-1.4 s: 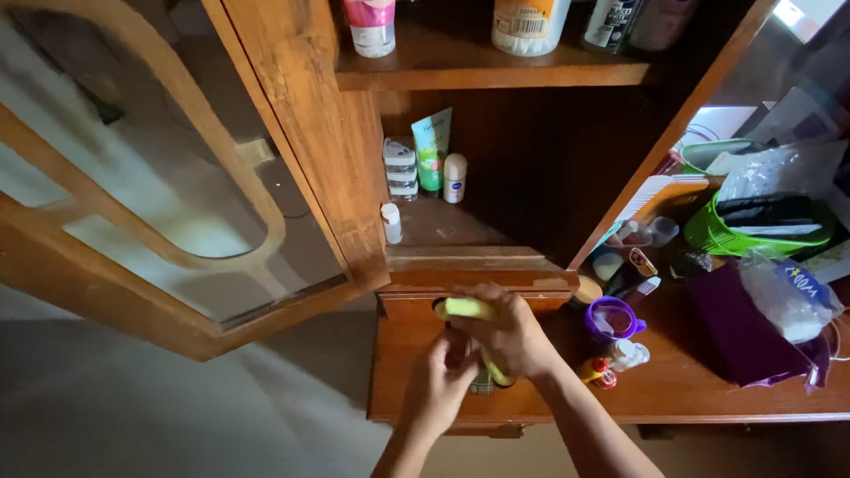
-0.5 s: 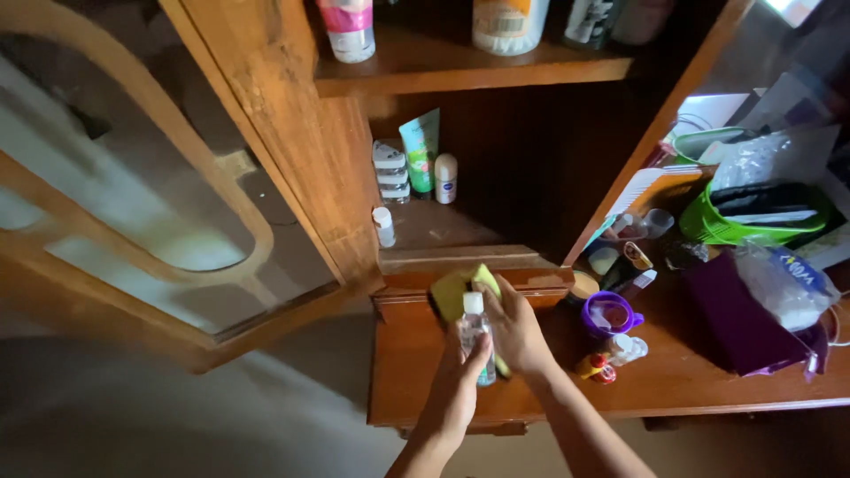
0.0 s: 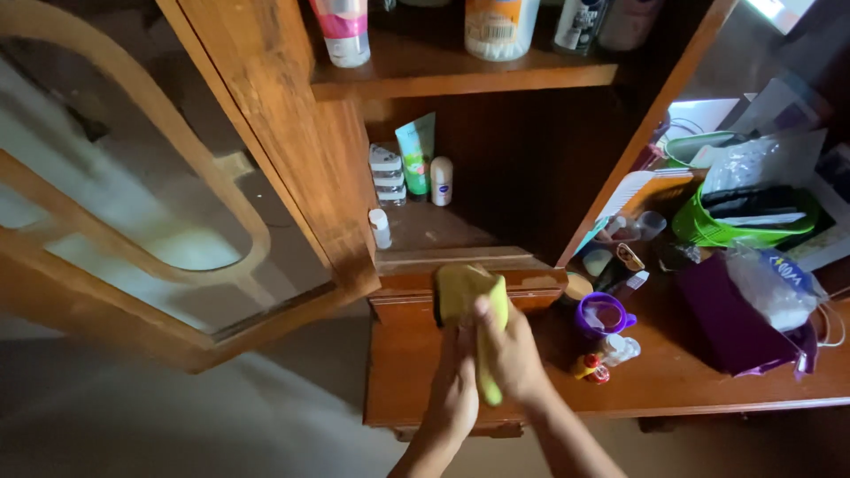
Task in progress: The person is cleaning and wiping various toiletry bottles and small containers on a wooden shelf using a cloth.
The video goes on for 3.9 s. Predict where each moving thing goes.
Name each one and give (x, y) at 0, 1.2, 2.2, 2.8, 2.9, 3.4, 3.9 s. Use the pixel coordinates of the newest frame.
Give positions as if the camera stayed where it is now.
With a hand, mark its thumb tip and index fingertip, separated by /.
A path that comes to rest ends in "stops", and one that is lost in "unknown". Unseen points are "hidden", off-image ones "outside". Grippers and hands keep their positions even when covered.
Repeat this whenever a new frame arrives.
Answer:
yellow cloth with black trim: (475, 305) (464, 309) (502, 355) (528, 317) (511, 325) (509, 322) (488, 312)
clear hand sanitizer bottle: hidden hidden (439, 310) (483, 329) (461, 313) (459, 323) (465, 344)
left hand: (458, 338)/(467, 313) (440, 323)/(453, 317) (427, 310)/(440, 301) (476, 333)/(484, 317) (467, 327)/(473, 310) (470, 341)/(455, 323) (493, 361)/(472, 323)
right hand: (482, 303)/(468, 296) (459, 334)/(465, 298) (510, 357)/(504, 330) (556, 290)/(527, 296) (555, 305)/(517, 292) (534, 285)/(513, 286) (515, 282)/(491, 301)

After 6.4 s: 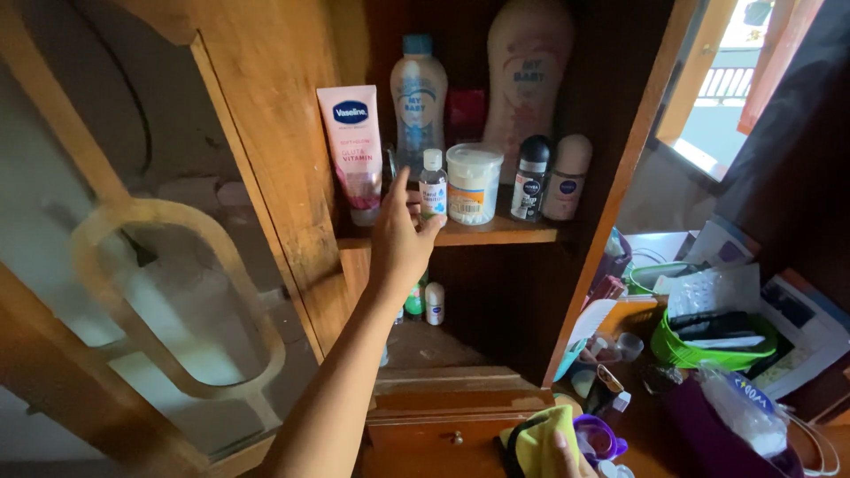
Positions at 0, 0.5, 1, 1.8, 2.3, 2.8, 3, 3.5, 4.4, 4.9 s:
yellow cloth with black trim: (542, 441) (692, 477) outside outside (509, 447) (457, 451) (471, 467) (455, 454) (463, 468) (468, 443)
clear hand sanitizer bottle: (433, 190) (422, 205) stops
slim bottle with white cap: (614, 471) (614, 471) (617, 468) (537, 433) (486, 429) (433, 423) (443, 461) (432, 439) (399, 429) (418, 424)
left hand: (442, 220)/(404, 169) (522, 335)/(491, 290) outside/(617, 450) (526, 437)/(519, 415) (487, 448)/(478, 419) (426, 437)/(436, 425) (419, 450)/(434, 433) (422, 441)/(432, 431) (385, 431)/(387, 427) (468, 476)/(448, 435)
right hand: (565, 439)/(551, 424) outside/(709, 458) outside outside/(654, 474) (508, 420)/(495, 422) (457, 442)/(454, 440) (469, 421)/(455, 427) (453, 413)/(435, 415) (467, 457)/(469, 450) (460, 403)/(450, 404)

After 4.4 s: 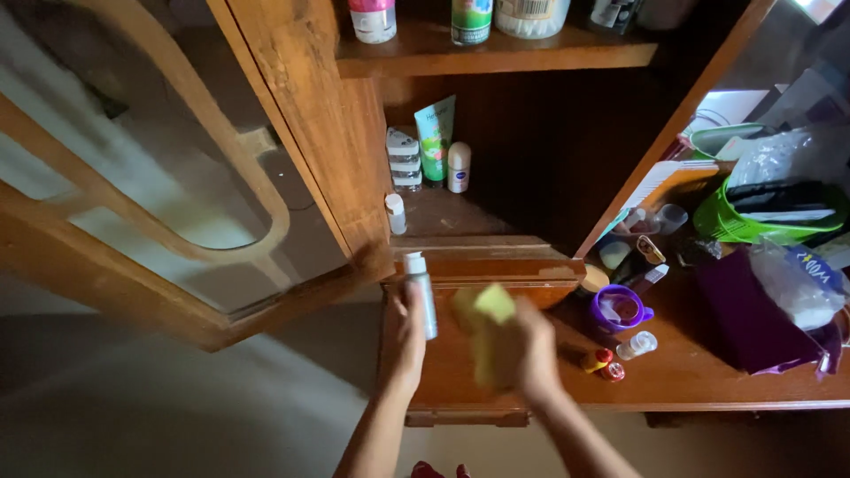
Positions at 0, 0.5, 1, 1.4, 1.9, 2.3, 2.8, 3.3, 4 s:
yellow cloth with black trim: (487, 329) (497, 308) (510, 291) (483, 295) (485, 325) (466, 291) (490, 309) (472, 306) (457, 334)
slim bottle with white cap: (420, 295) (440, 291) (464, 286) (467, 284) (461, 312) (441, 277) (453, 288) (441, 276) (445, 281)
left hand: (407, 296)/(407, 292) (494, 337)/(475, 301) (458, 302)/(433, 285) (467, 312)/(473, 296) (448, 312)/(469, 297) (445, 308)/(452, 295) (434, 294)/(465, 288) (441, 310)/(460, 305) (441, 298)/(473, 292)
right hand: (493, 321)/(494, 314) (491, 272)/(478, 272) (507, 293)/(500, 273) (491, 276)/(476, 278) (484, 284)/(458, 293) (479, 310)/(475, 276) (490, 308)/(481, 289) (498, 308)/(492, 297) (480, 335)/(467, 316)

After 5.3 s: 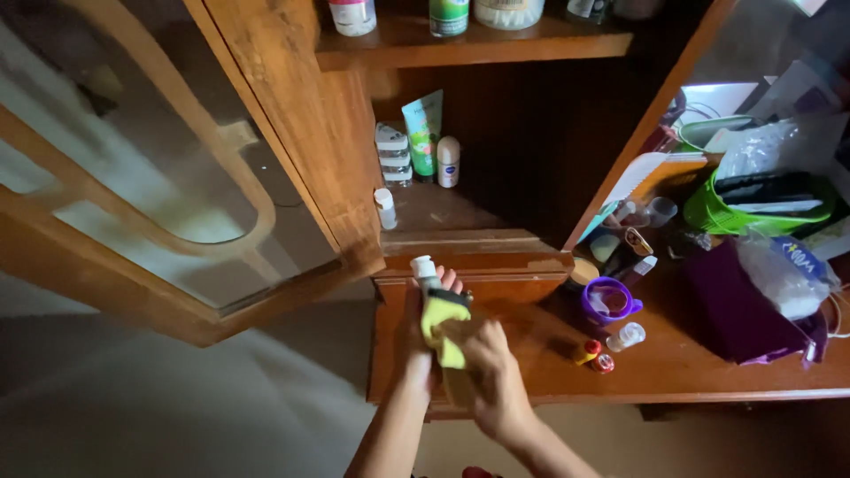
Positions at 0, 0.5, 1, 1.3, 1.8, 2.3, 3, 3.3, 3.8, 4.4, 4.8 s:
yellow cloth with black trim: (446, 329) (457, 316) (474, 312) (501, 308) (475, 262) (442, 333) (416, 242) (414, 243) (525, 272) (695, 356) (537, 310)
slim bottle with white cap: (426, 279) (430, 281) (449, 291) (437, 286) (462, 302) (418, 281) (397, 200) stops
small yellow bottle with red cap: (587, 351) (587, 351) (587, 351) (587, 351) (587, 351) (587, 351) hidden hidden hidden (574, 328) (529, 287)
left hand: (413, 289)/(441, 275) (418, 297)/(449, 292) (426, 294)/(414, 266) (435, 297)/(426, 274) (469, 336)/(452, 289) (435, 300)/(397, 276) (387, 305)/(378, 289) (402, 293)/(394, 275) (491, 329)/(478, 306) (570, 345)/(562, 329) (531, 320)/(528, 304)
right hand: (460, 355)/(450, 332) (473, 308)/(467, 291) (471, 316)/(452, 318) (491, 313)/(484, 299) (483, 254)/(477, 272) (428, 314)/(426, 283) (396, 225)/(410, 208) (393, 231)/(412, 219) (531, 284)/(541, 264) (750, 350)/(721, 330) (543, 308)/(540, 284)

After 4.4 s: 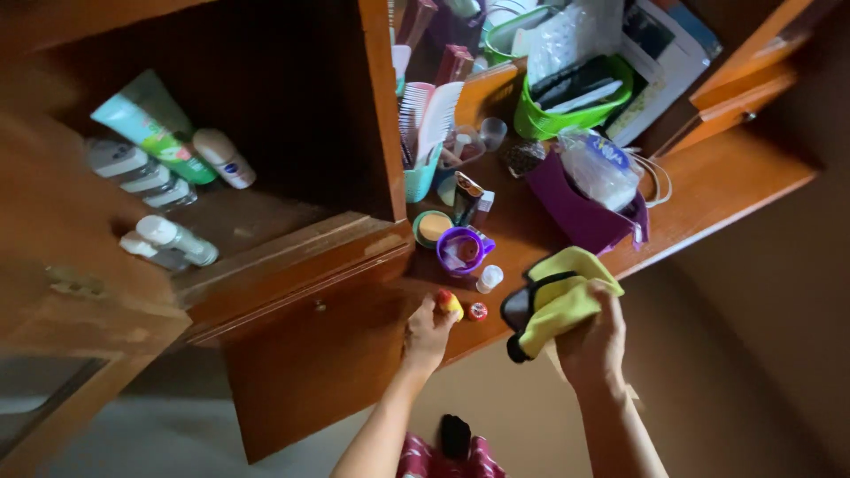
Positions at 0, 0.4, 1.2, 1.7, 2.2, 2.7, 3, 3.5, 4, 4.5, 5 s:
yellow cloth with black trim: (558, 300) (394, 318) (339, 326) (282, 328) (361, 316) (362, 352) (279, 360) (311, 343) (458, 291) (560, 296) (553, 292)
small yellow bottle with red cap: (449, 304) (372, 302) (313, 310) (299, 326) (284, 342) (285, 357) (241, 358) (249, 341) (319, 199) (371, 184) (363, 174)
left hand: (455, 314)/(444, 299) (398, 322)/(390, 305) (322, 345)/(334, 323) (329, 358)/(298, 324) (326, 356)/(298, 314) (325, 348)/(305, 319) (291, 358)/(303, 335) (298, 344)/(281, 323) (338, 214)/(326, 193) (375, 206)/(355, 205) (355, 191)/(345, 190)
right hand: (599, 282)/(574, 264) (398, 317)/(391, 284) (341, 298)/(331, 292) (297, 334)/(292, 314) (376, 279)/(341, 295) (365, 298)/(344, 318) (278, 379)/(287, 348) (322, 322)/(310, 304) (486, 264)/(463, 261) (603, 278)/(577, 274) (590, 275)/(568, 270)

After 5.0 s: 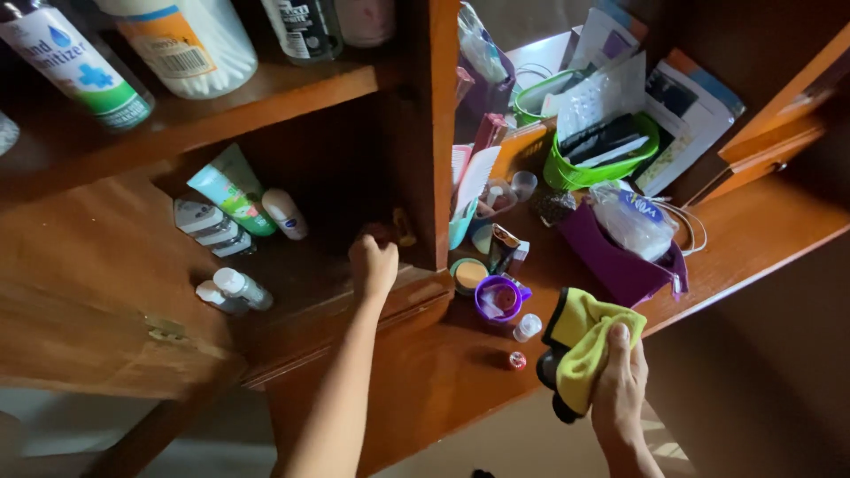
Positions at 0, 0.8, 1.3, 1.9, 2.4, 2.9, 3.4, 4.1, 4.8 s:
yellow cloth with black trim: (587, 345) (568, 357) (569, 355) (606, 368) (425, 394) (345, 433) (393, 450) (321, 451) (354, 417)
small red container: (515, 360) (515, 360) (515, 360) (509, 360) (478, 380) (435, 406) (372, 445) hidden hidden
left hand: (393, 243)/(384, 242) (403, 252)/(382, 237) (437, 278)/(404, 250) (518, 374)/(509, 348) (431, 408)/(427, 394) (363, 453)/(355, 426) (376, 474)/(359, 431) (367, 464)/(342, 422) (353, 435)/(344, 408)
right hand: (624, 329)/(601, 323) (605, 334)/(583, 331) (603, 335)/(581, 330) (647, 365)/(636, 348) (435, 430)/(427, 391) (354, 464)/(346, 418) (388, 417)/(366, 400) (335, 463)/(320, 418) (365, 403)/(355, 394)

